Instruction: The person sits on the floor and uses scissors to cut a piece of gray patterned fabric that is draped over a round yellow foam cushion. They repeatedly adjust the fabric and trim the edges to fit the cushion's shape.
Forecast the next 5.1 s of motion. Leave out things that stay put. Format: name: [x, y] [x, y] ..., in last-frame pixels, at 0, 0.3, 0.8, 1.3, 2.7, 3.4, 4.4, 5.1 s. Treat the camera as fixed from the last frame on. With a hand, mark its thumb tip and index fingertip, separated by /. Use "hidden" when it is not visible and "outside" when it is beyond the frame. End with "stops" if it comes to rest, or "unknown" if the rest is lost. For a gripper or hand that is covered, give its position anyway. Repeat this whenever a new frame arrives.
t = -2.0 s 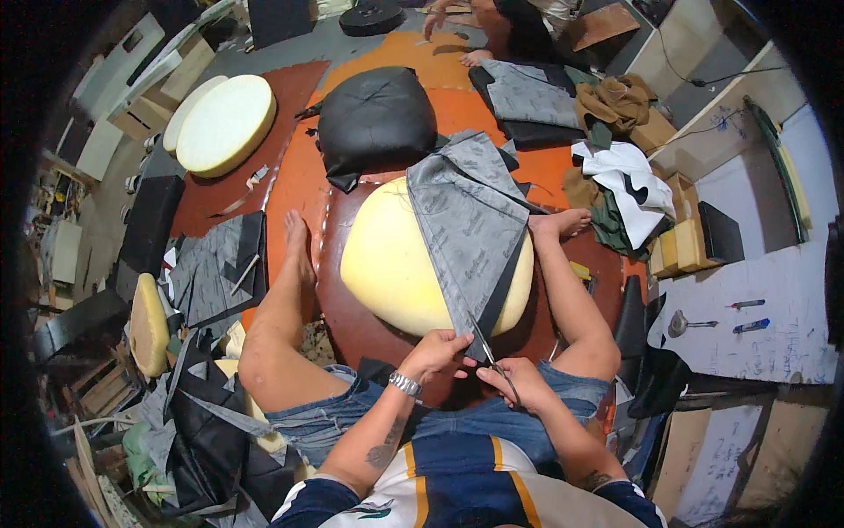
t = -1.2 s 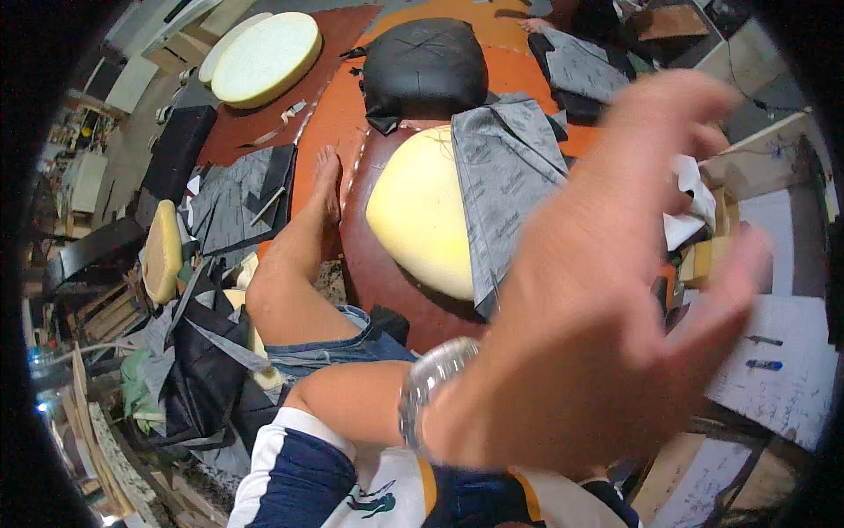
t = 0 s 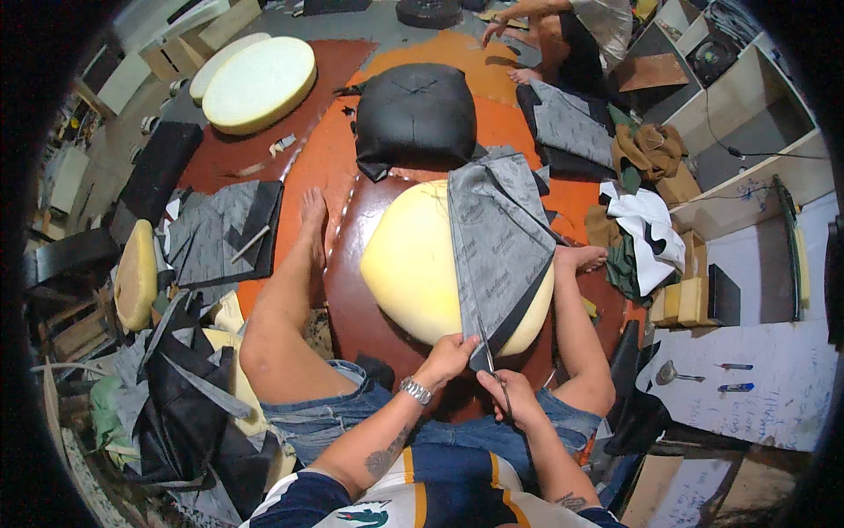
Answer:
metal scissors: [493, 371] [490, 370] [489, 364] [482, 346] hidden hidden [472, 316] [468, 305]
gray patterned fabric cover: [498, 244] [496, 243] [496, 242] [496, 241] [495, 232] [499, 214] [497, 228] [497, 226]
left hand: [476, 338]/[478, 351] [475, 337]/[476, 349] [474, 340]/[473, 354] [471, 339]/[461, 352] [471, 345]/[456, 350] [457, 299]/[448, 307] [455, 330]/[447, 343] [451, 332]/[438, 344]
right hand: [478, 375]/[487, 392] [475, 380]/[487, 394] [471, 368]/[483, 384] [469, 354]/[478, 374] [466, 319]/[472, 336] [448, 289]/[456, 306] [455, 320]/[463, 338] [453, 305]/[464, 327]

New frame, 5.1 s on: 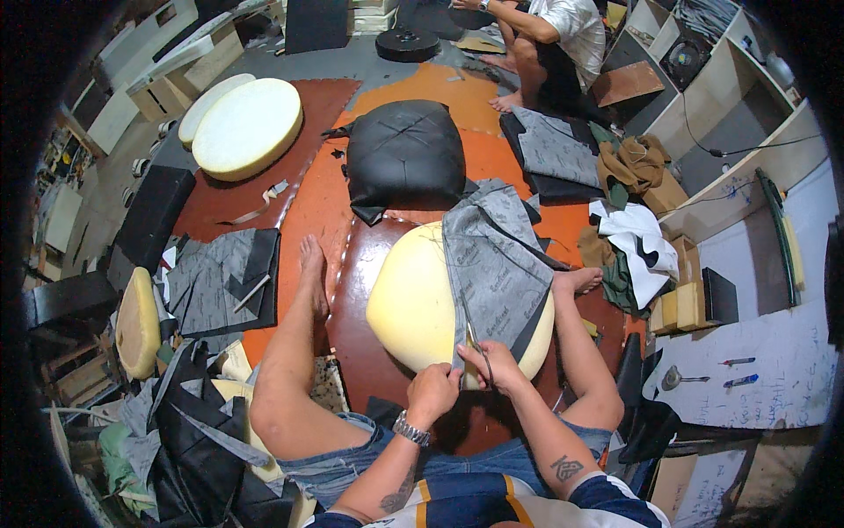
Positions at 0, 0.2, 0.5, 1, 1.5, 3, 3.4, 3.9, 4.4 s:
metal scissors: [473, 342] [472, 336] [471, 323] [466, 315] [463, 302] [511, 283] [598, 346] [595, 335] [589, 343]
gray fabric strip: hidden hidden [454, 348] [451, 346] [450, 338] [273, 331] hidden hidden hidden
left hand: [459, 369]/[448, 382] [457, 371]/[446, 381] [454, 373]/[445, 381] [450, 376]/[442, 384] [450, 378]/[442, 384] [271, 374]/[278, 377] [77, 394]/[56, 384] [270, 87]/[270, 85] [435, 236]/[433, 244]
right hand: [459, 344]/[471, 364] [456, 340]/[469, 359] [454, 328]/[467, 347] [448, 320]/[463, 337] [447, 306]/[463, 325] [508, 303]/[512, 314] [595, 342]/[583, 347] [590, 337]/[577, 343] [580, 344]/[574, 354]

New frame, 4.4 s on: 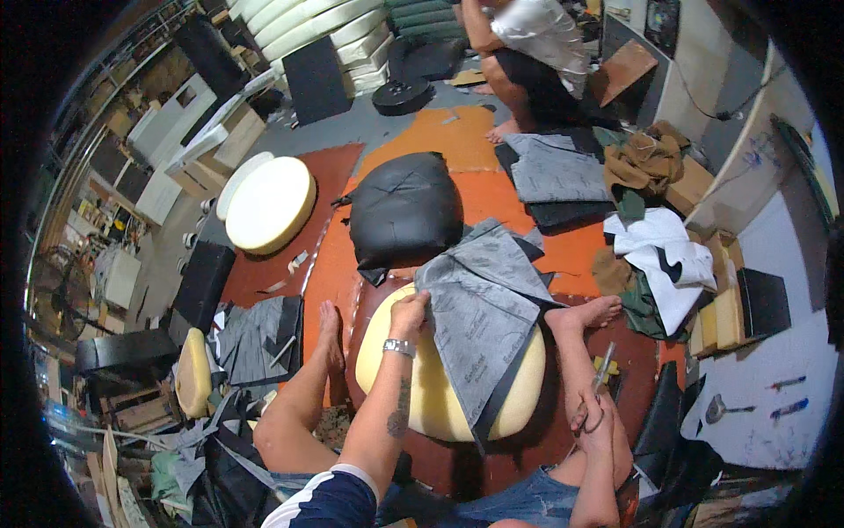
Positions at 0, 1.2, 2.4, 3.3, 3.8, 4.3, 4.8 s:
metal scissors: [597, 387] [599, 386] [623, 317] [494, 412] [471, 404] [510, 381] [480, 436]
gray patterned fabric cover: [480, 304] [488, 307] [430, 272] [430, 308] [435, 314] [431, 269] [433, 339]
left hand: [424, 292]/[426, 299] [442, 312]/[433, 318] [351, 221]/[337, 213] [434, 398]/[435, 414] [388, 297]/[377, 311] [379, 200]/[392, 198] [418, 384]/[434, 389]
right hand: [586, 389]/[581, 400] [591, 389]/[583, 396] [592, 344]/[602, 322] [470, 425]/[483, 418] [443, 425]/[457, 408] [478, 399]/[499, 384] [457, 451]/[469, 439]

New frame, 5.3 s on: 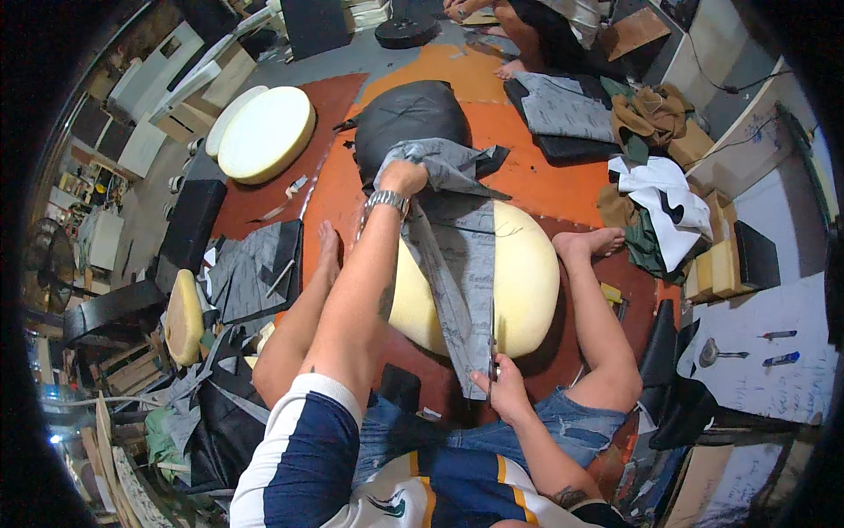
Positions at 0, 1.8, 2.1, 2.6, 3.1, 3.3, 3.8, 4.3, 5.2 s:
metal scissors: [493, 354] [531, 348] [529, 355] [538, 372] [548, 414] [536, 420] [525, 411] [522, 409] [504, 389]
gray patterned fabric cover: [451, 238] [483, 242] [482, 253] [484, 253] [480, 259] [480, 261] [480, 264] [479, 261] [474, 253]
left hand: [431, 162]/[406, 173] [205, 264]/[215, 267] [440, 307]/[451, 316] [500, 348]/[505, 343] [502, 379]/[506, 377] [501, 384]/[504, 388] [500, 388]/[504, 392] [501, 390]/[504, 394] [488, 374]/[491, 385]
right hand: [474, 374]/[480, 360] [513, 349]/[513, 343] [515, 356]/[519, 355] [527, 381]/[525, 382] [544, 428]/[552, 448] [533, 434]/[546, 455] [515, 426]/[525, 438] [510, 432]/[526, 442] [490, 403]/[513, 419]

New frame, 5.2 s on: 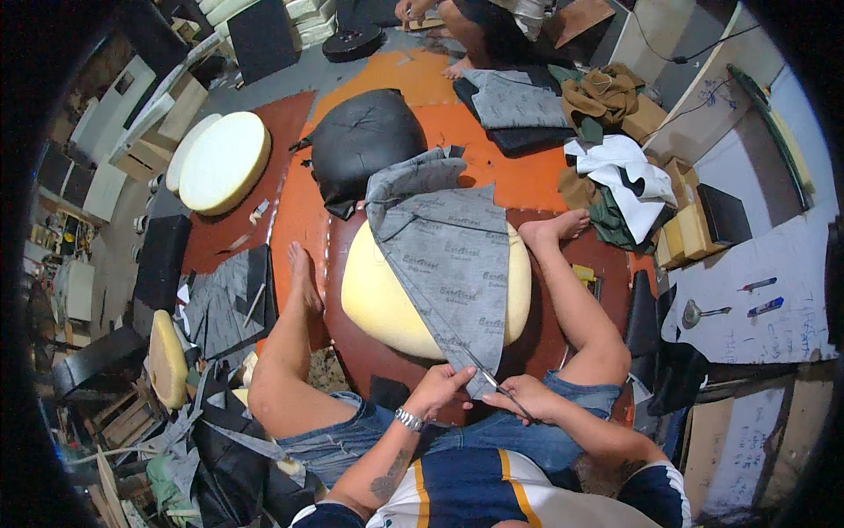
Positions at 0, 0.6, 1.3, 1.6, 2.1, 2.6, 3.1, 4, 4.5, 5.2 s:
metal scissors: [493, 381] [480, 374] [477, 374] [478, 372] [469, 360] [468, 357] [461, 349] [450, 339] [441, 330] [428, 318]
left hand: [476, 370]/[480, 380] [465, 375]/[468, 384] [448, 351]/[455, 366] [451, 351]/[457, 362] [443, 340]/[451, 348] [435, 329]/[441, 345] [434, 331]/[440, 345] [423, 323]/[433, 333] [421, 325]/[433, 336] [413, 329]/[427, 336]
right hand: [483, 398]/[508, 409] [470, 392]/[491, 402] [459, 384]/[480, 396] [468, 389]/[485, 396] [457, 374]/[484, 384] [459, 378]/[480, 383] [453, 372]/[468, 373] [440, 360]/[459, 365] [433, 351]/[450, 354] [415, 330]/[436, 342]

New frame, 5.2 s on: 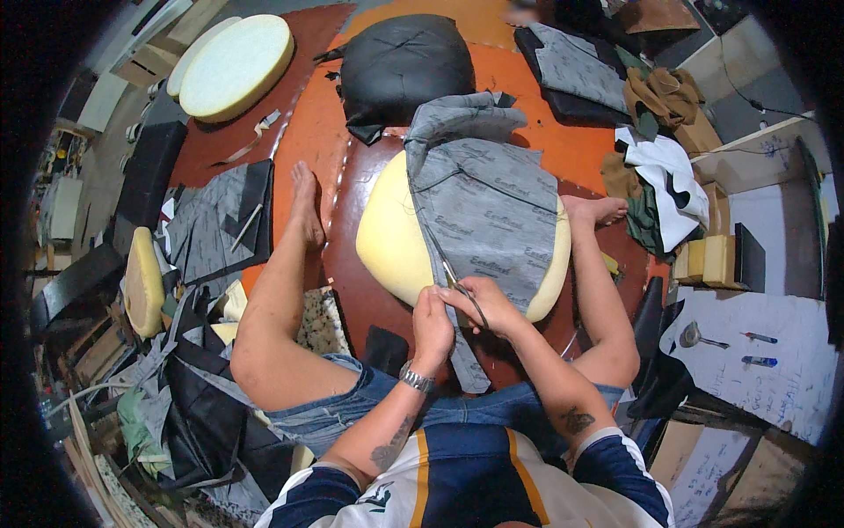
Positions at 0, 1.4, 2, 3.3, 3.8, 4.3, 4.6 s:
metal scissors: [454, 279] [445, 262] [444, 256] [637, 290] [610, 282] [608, 276] [607, 276]
gray patterned fabric cover: [485, 202] [483, 201] [484, 199] [477, 200] [474, 188] [461, 167] [497, 95]
gray fabric strip: [460, 350] [456, 324] [458, 324] [69, 438] hidden hidden hidden
left hand: [432, 287]/[445, 296] [437, 292]/[453, 302] [439, 295]/[452, 308] [85, 401]/[82, 407] [543, 240]/[503, 201] [485, 186]/[481, 179] [449, 74]/[456, 46]
right hand: [439, 291]/[456, 307] [427, 270]/[447, 287] [428, 268]/[447, 283] [631, 278]/[623, 286] [598, 274]/[594, 285] stops

